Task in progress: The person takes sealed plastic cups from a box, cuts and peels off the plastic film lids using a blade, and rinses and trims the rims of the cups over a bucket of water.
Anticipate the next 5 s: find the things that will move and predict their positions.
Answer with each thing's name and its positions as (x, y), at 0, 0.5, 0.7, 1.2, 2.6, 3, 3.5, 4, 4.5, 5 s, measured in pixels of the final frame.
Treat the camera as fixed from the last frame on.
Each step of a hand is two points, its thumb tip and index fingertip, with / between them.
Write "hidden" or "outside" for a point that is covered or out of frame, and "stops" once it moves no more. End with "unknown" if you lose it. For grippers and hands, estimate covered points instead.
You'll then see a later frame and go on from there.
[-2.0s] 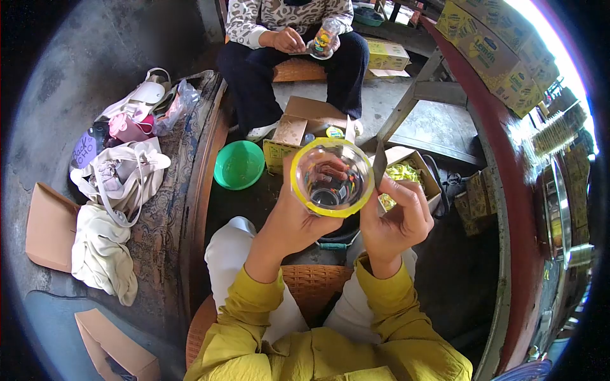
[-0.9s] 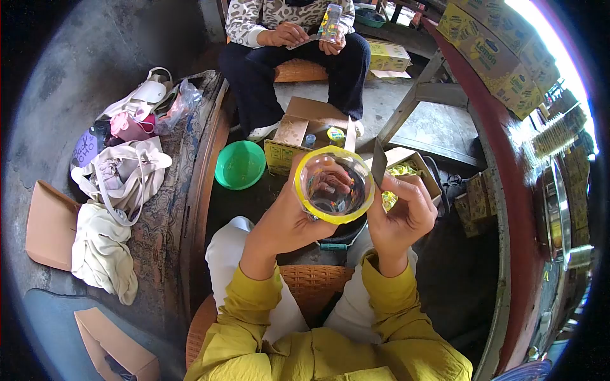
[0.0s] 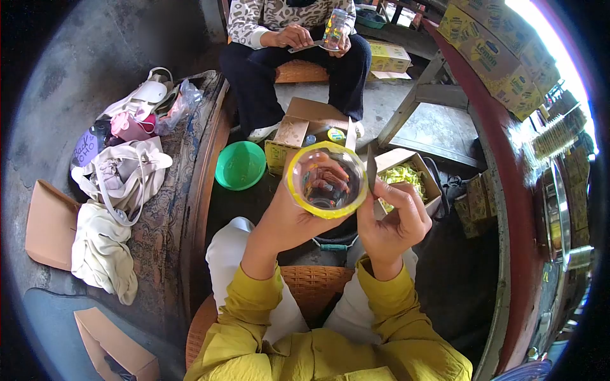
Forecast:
clear plastic cup with yellow rim: (327, 181) (331, 185) (337, 193) (333, 192) (331, 178) (322, 175) (329, 184) (324, 179) (333, 188) (338, 193)
left hand: (351, 216)/(329, 155) (351, 221)/(334, 157) (353, 229)/(340, 164) (347, 229)/(332, 166) (351, 211)/(334, 153) (346, 207)/(323, 148) (347, 223)/(338, 160) (343, 214)/(330, 154) (345, 224)/(340, 164) (344, 231)/(337, 165)

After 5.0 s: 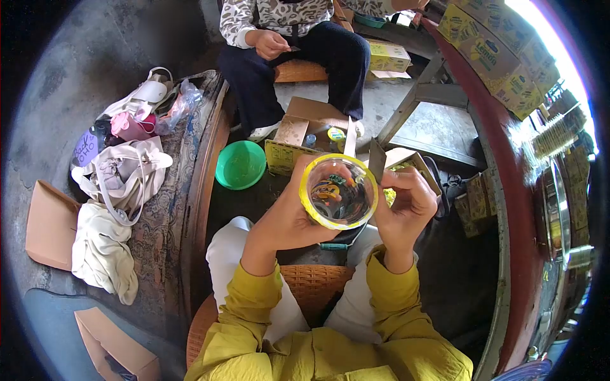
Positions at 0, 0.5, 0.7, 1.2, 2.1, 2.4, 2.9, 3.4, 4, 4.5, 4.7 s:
clear plastic cup with yellow rim: (338, 191) (327, 174) (329, 175) (335, 188) (330, 188) (330, 178) (328, 177) (331, 185) (321, 171) (332, 180) (331, 180)
flat metal blade: (376, 162) (375, 167) (375, 169) (382, 167) (373, 166) (375, 166) (374, 167) (377, 165) (366, 173) (377, 165) (377, 161)
left hand: (345, 229)/(338, 164) (342, 213)/(326, 146) (350, 211)/(332, 148) (348, 225)/(344, 163) (350, 222)/(328, 152) (349, 214)/(325, 147) (351, 208)/(335, 154) (348, 220)/(339, 159) (348, 205)/(324, 146) (352, 211)/(334, 153) (351, 216)/(340, 156)
right hand: (370, 181)/(381, 174) (364, 181)/(378, 179) (362, 182)/(375, 181) (372, 181)/(384, 177) (368, 182)/(378, 175) (366, 180)/(378, 176) (364, 179)/(375, 179) (369, 181)/(380, 176) (357, 185)/(370, 184) (366, 178)/(377, 178) (365, 178)/(378, 174)

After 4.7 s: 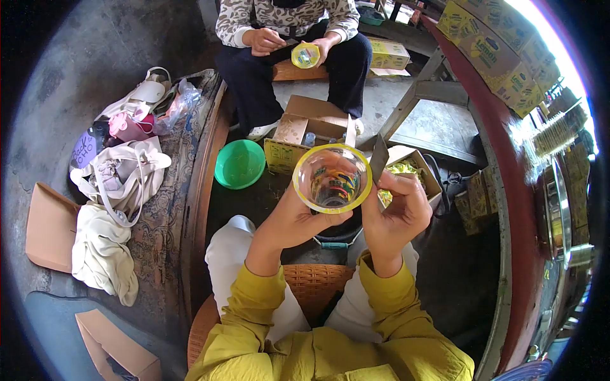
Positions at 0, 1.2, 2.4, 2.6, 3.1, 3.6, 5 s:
clear plastic cup with yellow rim: (332, 180) (325, 182) (326, 196) (325, 188) (327, 181) (328, 192) (329, 198)
flat metal blade: (378, 160) (371, 166) (363, 169) (364, 165) (369, 164) (364, 166) (362, 166)
left hand: (352, 216)/(340, 156) (344, 220)/(333, 160) (339, 233)/(337, 172) (349, 224)/(325, 160) (345, 213)/(333, 157) (343, 228)/(340, 171) (345, 233)/(332, 167)
right hand: (366, 177)/(380, 174) (361, 182)/(373, 182) (361, 185)/(370, 182) stops

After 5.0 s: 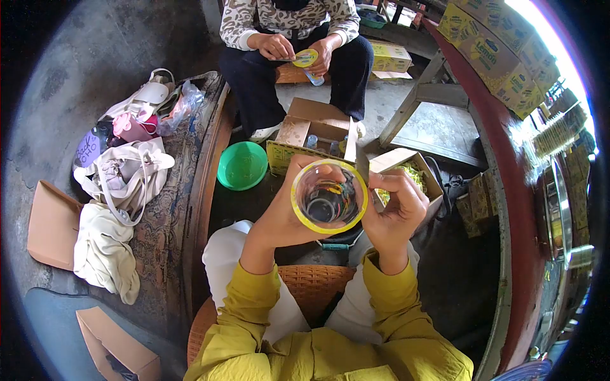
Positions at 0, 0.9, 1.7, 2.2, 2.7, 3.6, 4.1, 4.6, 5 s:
clear plastic cup with yellow rim: (329, 197) (328, 192) (328, 199) (329, 188) (320, 180) (319, 190) (316, 179) (315, 170) (322, 172)
flat metal blade: (361, 167) (367, 171) (363, 172) (376, 167) (363, 174) (378, 165) (365, 181) (354, 179) (358, 175)
left hand: (344, 232)/(332, 168) (347, 224)/(340, 165) (340, 239)/(341, 177) (348, 221)/(332, 159) (338, 214)/(323, 156) (334, 229)/(332, 165) (324, 199)/(314, 142) (321, 204)/(308, 137) (339, 209)/(315, 141)
right hand: (359, 181)/(368, 178) (362, 181)/(372, 179) (359, 185)/(369, 180) (367, 182)/(379, 178) (359, 184)/(367, 183) (370, 178)/(380, 176) (361, 191)/(372, 189) (352, 189)/(359, 186) (359, 186)/(362, 184)

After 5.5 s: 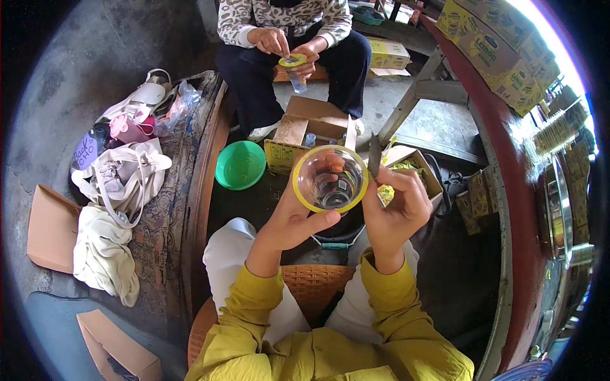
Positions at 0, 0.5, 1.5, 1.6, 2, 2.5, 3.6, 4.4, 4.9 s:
clear plastic cup with yellow rim: (330, 180) (312, 172) (318, 178) (319, 180) (324, 185) (318, 185) (316, 170) (305, 164) (317, 156)
flat metal blade: (374, 157) (348, 179) (357, 177) (360, 177) (365, 167) (369, 168) (386, 153) (409, 135) (411, 156)
left hand: (339, 219)/(328, 150) (306, 203)/(312, 137) (316, 211)/(319, 147) (321, 213)/(321, 148) (324, 221)/(326, 155) (320, 222)/(325, 154) (333, 206)/(313, 144) (327, 184)/(281, 143) (334, 173)/(301, 138)
right hand: (368, 174)/(378, 169) (352, 187)/(358, 186) (355, 187)/(363, 189) (354, 187)/(363, 189) (359, 180)/(368, 179) (362, 184)/(372, 180) (381, 169)/(388, 164) (407, 147)/(411, 140) (410, 163)/(416, 152)

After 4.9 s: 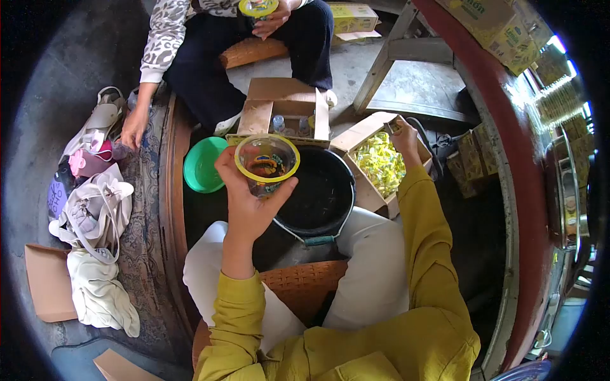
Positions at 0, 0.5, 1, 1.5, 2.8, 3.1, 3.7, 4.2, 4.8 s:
clear plastic cup with yellow rim: (266, 164) (264, 176) (247, 234) (221, 263) (225, 271) (229, 287) (242, 314) (264, 293) (173, 194)
flat metal blade: (393, 127) (350, 108) (296, 172) (262, 191) (234, 154) (229, 140) (175, 101) (80, 106) (315, 235)
thin strip of plastic lid film: hidden hidden hidden (265, 221) (263, 213) (265, 221) (242, 223) (191, 255) hidden
left hand: (292, 180)/(241, 145) (286, 195)/(232, 156) (280, 245)/(200, 219) (251, 260)/(180, 259) (248, 299)/(197, 224) (235, 330)/(229, 229) (239, 338)/(284, 276) (266, 304)/(308, 274) (199, 200)/(148, 187)
right hand: (392, 134)/(397, 121) (354, 129)/(354, 113) (312, 217)/(308, 203) (289, 232)/(283, 228) (273, 198)/(271, 190) (271, 180)/(268, 175) (227, 150)/(220, 142) (137, 162)/(123, 147) (320, 280)/(328, 264)

